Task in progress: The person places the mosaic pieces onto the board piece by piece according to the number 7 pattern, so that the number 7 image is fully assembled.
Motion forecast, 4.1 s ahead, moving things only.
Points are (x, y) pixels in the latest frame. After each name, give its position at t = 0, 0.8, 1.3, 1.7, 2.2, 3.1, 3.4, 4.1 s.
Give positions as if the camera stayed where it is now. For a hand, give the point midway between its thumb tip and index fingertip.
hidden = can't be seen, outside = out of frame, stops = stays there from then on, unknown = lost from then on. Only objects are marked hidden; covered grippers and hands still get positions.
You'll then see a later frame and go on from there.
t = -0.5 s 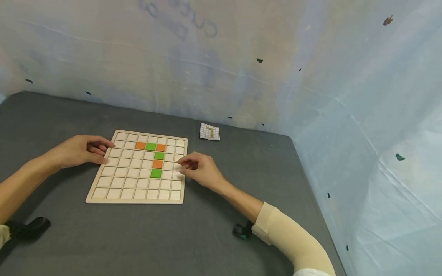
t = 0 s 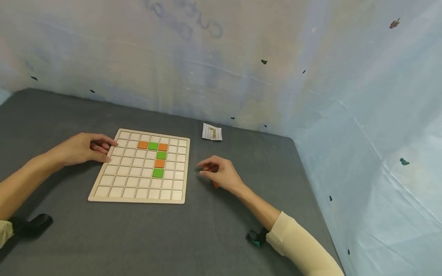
orange square mosaic tile: (215, 186) (218, 183) (216, 183) (215, 181) (200, 173) (174, 175) (165, 178) (156, 182)
right hand: (197, 170) (214, 182) (215, 183) (211, 182) (196, 173) (170, 176) (160, 180) (151, 184)

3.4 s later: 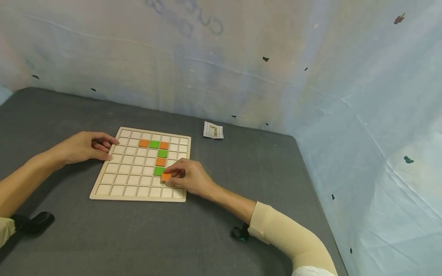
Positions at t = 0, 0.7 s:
orange square mosaic tile: (166, 177) (157, 181)
right hand: (161, 179) (152, 183)

